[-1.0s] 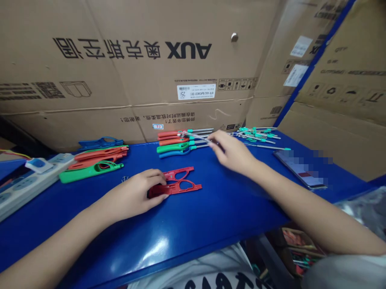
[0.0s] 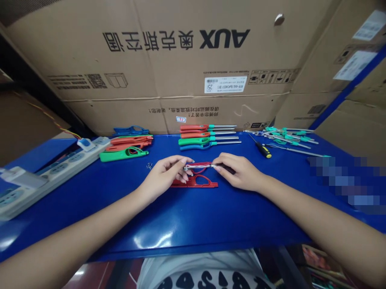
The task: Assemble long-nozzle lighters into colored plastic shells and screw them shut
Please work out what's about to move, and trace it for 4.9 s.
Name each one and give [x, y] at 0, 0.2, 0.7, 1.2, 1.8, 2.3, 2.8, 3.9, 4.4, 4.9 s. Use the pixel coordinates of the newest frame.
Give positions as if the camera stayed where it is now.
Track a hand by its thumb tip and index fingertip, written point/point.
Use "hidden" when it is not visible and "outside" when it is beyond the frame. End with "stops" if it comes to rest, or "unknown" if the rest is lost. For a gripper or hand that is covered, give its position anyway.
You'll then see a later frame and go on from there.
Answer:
metal nozzle tube with teal tip and wires: [216, 166] [214, 168] [214, 170] [211, 175] [216, 173] [219, 176] [220, 183] [227, 181] stops
left hand: [191, 159]/[192, 160] [193, 162]/[192, 166] [195, 175]/[198, 168] [195, 178]/[198, 178] [191, 159]/[191, 170] [193, 174]/[194, 172] [190, 179]/[196, 178] [193, 182]/[198, 182] [193, 182]/[197, 183] [195, 184]/[199, 184]
right hand: [216, 169]/[212, 167] [215, 171]/[211, 169] [215, 172]/[209, 172] [213, 177]/[209, 179] [217, 175]/[213, 174] [222, 179]/[219, 180] [221, 186]/[222, 186] [208, 190]/[205, 188] [208, 180]/[209, 180] [210, 183]/[208, 183]

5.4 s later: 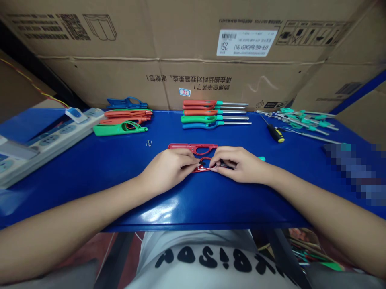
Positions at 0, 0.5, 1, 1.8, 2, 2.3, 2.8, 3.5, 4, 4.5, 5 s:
left hand: [198, 165]/[202, 167] [197, 169]/[198, 166] [191, 178]/[198, 163] [188, 177]/[206, 172] [188, 177]/[208, 172] [187, 180]/[203, 174] [195, 177]/[203, 172] [197, 176]/[206, 170] [198, 177]/[210, 170] [193, 178]/[214, 172] [190, 175]/[212, 171]
right hand: [214, 169]/[210, 169] [215, 171]/[209, 172] [213, 168]/[212, 168] [215, 171]/[214, 172] [217, 170]/[213, 172] [219, 173]/[214, 175] [217, 167]/[216, 170] [215, 165]/[214, 168] [227, 171]/[223, 171] [226, 172]/[223, 171] [229, 156]/[223, 151]

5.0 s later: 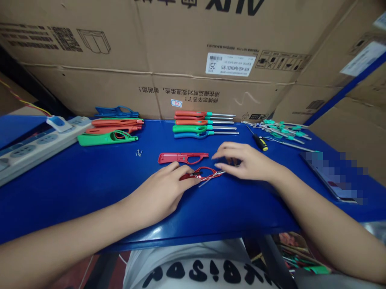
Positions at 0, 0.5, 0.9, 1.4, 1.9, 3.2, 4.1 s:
small teal lighter trigger: hidden hidden hidden hidden [282, 131] [203, 170] [200, 174]
left hand: [182, 185]/[204, 180] [185, 179]/[200, 177] [185, 178]/[199, 178] [185, 178]/[198, 178] [185, 179]/[197, 176] [192, 181]/[196, 175] [191, 185]/[195, 176]
right hand: [219, 165]/[214, 160] [275, 136]/[276, 135] [276, 137]/[277, 133] [279, 138]/[278, 135] [278, 134]/[276, 135] [212, 172]/[211, 173] [209, 176]/[208, 178]

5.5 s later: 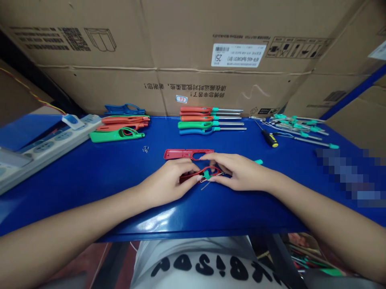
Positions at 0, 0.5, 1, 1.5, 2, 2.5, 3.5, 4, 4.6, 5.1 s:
red plastic lighter shell half: [194, 175] [195, 177] [196, 175] [205, 173] [204, 173] [203, 173] [204, 171] [206, 175] stops
clear lighter gas tank with white valve: hidden hidden hidden hidden hidden hidden [292, 120] [212, 158] [204, 184] [196, 165]
left hand: [201, 178]/[203, 178] [200, 178]/[200, 183] [201, 180]/[205, 174] [200, 183]/[212, 170] [190, 181]/[212, 180] [188, 180]/[213, 178] [192, 180]/[212, 178] [204, 171]/[207, 152] [209, 187]/[213, 187] [205, 167]/[199, 167]
right hand: [212, 180]/[200, 160] [209, 180]/[207, 177] [211, 175]/[205, 172] [229, 141]/[227, 138] [296, 118]/[291, 115] [280, 128]/[278, 126] [285, 122]/[284, 120] [212, 156]/[213, 150] [212, 183]/[206, 177] [213, 182]/[213, 183]

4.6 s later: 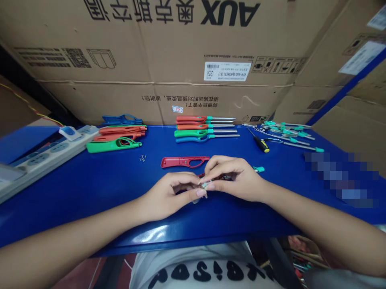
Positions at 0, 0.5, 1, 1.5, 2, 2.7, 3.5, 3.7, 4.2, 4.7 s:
clear lighter gas tank with white valve: [200, 191] [192, 173] [191, 174] [194, 176] [192, 178] stops
left hand: [205, 193]/[209, 193] [201, 174]/[195, 174] [200, 175]/[198, 172] [201, 180]/[198, 178] [201, 182]/[198, 178] [200, 182]/[198, 179] [200, 183]/[199, 180] stops
right hand: [207, 189]/[201, 184] [209, 189]/[209, 189] [206, 177]/[208, 176] [207, 177]/[208, 178] stops

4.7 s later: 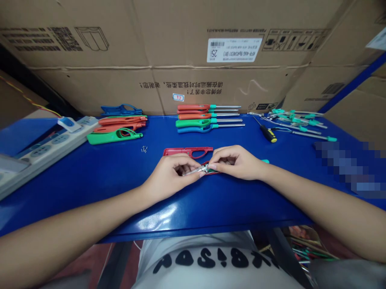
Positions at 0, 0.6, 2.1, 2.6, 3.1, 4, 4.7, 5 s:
red plastic lighter shell half: [206, 173] [206, 173] [206, 173] [206, 173] [206, 173] [196, 172] [194, 172] [193, 173]
clear lighter gas tank with white valve: [194, 171] [197, 169] [199, 164] [199, 164] [200, 166] [193, 170] stops
left hand: [205, 173]/[204, 171] [204, 175]/[203, 169] [202, 168]/[201, 167] [203, 169]/[203, 167] [203, 169]/[203, 167] [195, 171]/[198, 171] stops
right hand: [210, 168]/[209, 171] [209, 160]/[212, 165] [208, 153]/[213, 163] [206, 160]/[209, 162] [206, 161]/[209, 164] [211, 157]/[207, 159] [212, 174]/[200, 172] [213, 177]/[199, 175]

